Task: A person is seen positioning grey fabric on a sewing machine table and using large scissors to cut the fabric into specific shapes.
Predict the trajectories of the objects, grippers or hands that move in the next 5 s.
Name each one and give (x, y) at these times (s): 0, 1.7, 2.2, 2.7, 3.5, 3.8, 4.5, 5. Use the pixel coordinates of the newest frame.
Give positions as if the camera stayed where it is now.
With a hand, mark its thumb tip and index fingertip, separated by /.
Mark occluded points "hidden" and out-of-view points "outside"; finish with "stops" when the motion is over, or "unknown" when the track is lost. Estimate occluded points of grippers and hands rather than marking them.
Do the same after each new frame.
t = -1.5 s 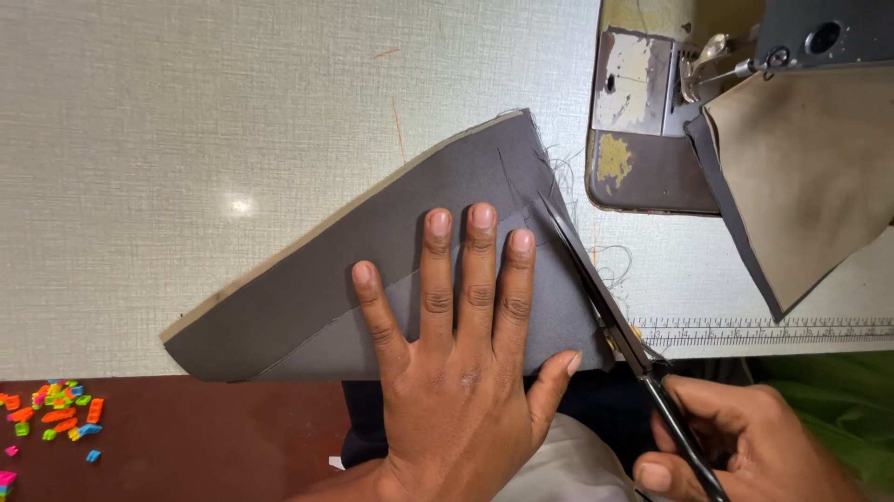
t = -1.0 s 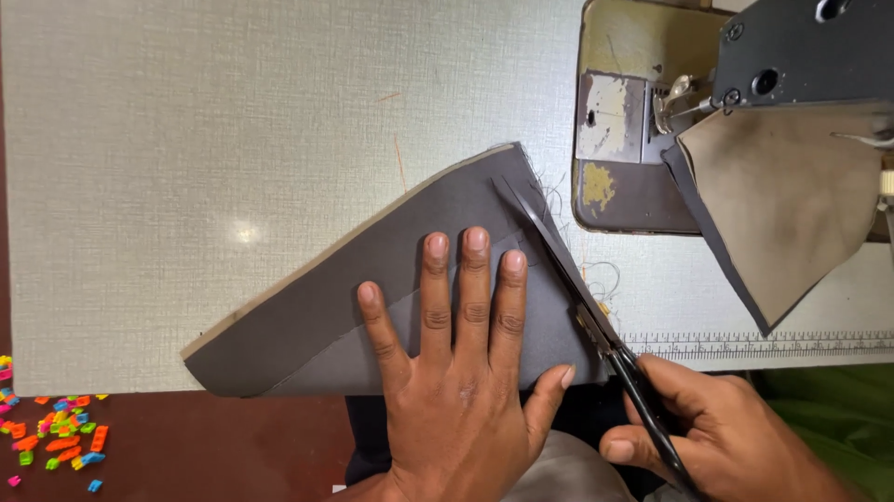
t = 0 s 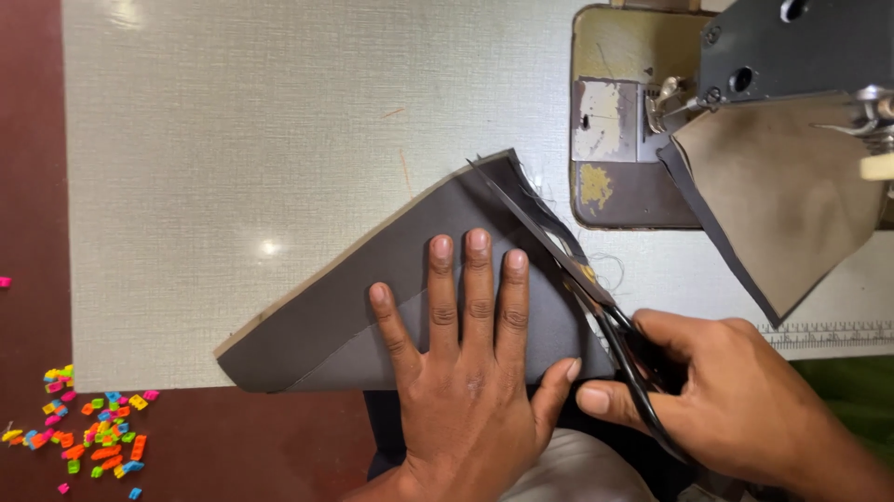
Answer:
large black-handled scissors: (587, 286) hidden hidden hidden (632, 406) (635, 409) (651, 426) (625, 400)
large grey fabric piece: (426, 307) (374, 276) (395, 266) (415, 270) (380, 285) (379, 284) (381, 266) (398, 260)
left hand: (583, 356)/(519, 250) outside/(720, 473) (473, 303)/(417, 194) (459, 267)/(396, 170) (529, 314)/(459, 217) (532, 316)/(459, 217) (543, 321)/(468, 228) (551, 339)/(473, 242)

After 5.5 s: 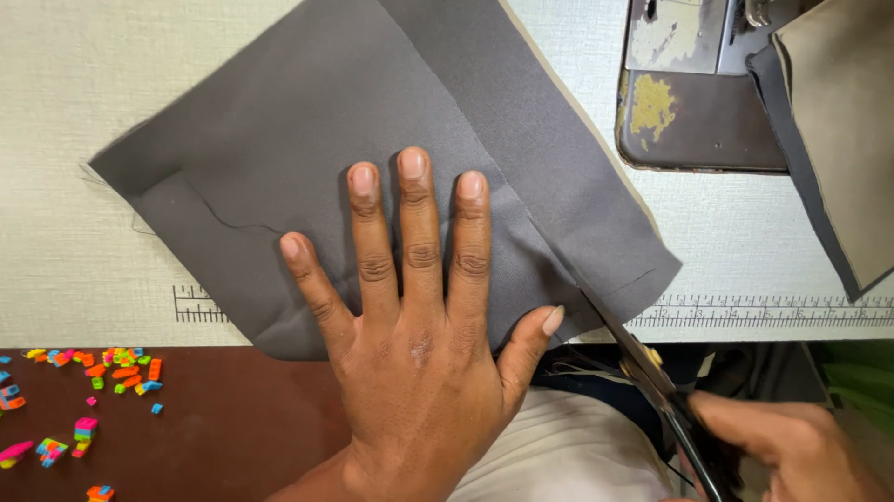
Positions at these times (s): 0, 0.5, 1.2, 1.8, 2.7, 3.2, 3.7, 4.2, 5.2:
large black-handled scissors: (643, 363) (619, 339) (619, 321) (616, 356) (617, 341) (635, 352) (619, 318) (626, 326) (605, 289)
large grey fabric piece: (366, 192) (377, 184) (361, 222) (373, 259) (352, 270) (348, 262) (344, 273) (347, 259) (346, 266)
left hand: (567, 311)/(471, 179) (570, 311)/(476, 181) (450, 175)/outside (489, 258)/(377, 106) (498, 276)/(384, 129) (498, 267)/(383, 128) (501, 277)/(380, 129) stops
right hand: (674, 498)/(685, 415) (618, 476)/(680, 456) (623, 455)/(700, 459) (654, 461)/(690, 473) (629, 471)/(681, 456) (692, 457)/(705, 475) (621, 469)/(680, 444) (639, 453)/(684, 449) (611, 430)/(682, 434)

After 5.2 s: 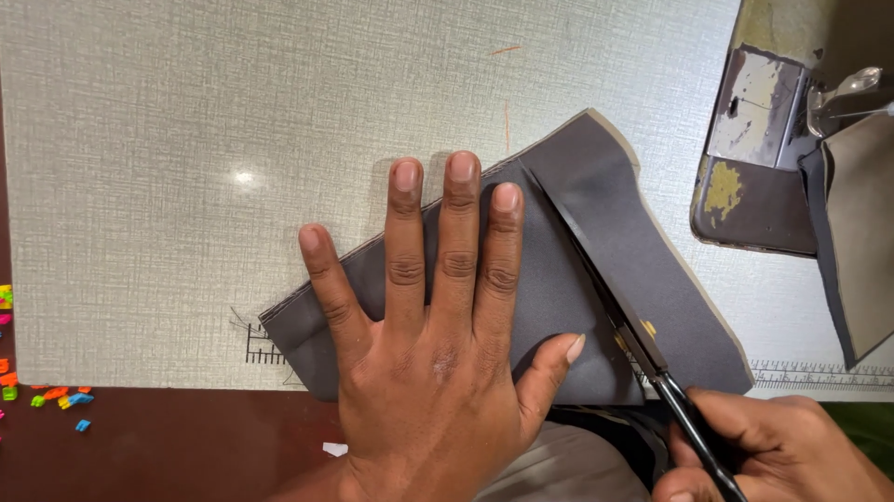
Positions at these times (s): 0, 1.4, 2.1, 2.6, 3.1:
large black-handled scissors: (637, 335) (623, 304) (687, 311) (869, 308) outside
large grey fabric piece: (468, 314) (463, 313) (465, 333) (686, 403) (741, 402)
grey fabric strip with beige edge: hidden (633, 254) (633, 254) (633, 254) (699, 415)
left hand: (592, 328)/(513, 182) (587, 331)/(504, 176) (584, 328)/(504, 159) (691, 243)/outside outside
right hand: (644, 473)/(712, 480) (625, 443)/(701, 444) (697, 475)/(755, 475) unknown

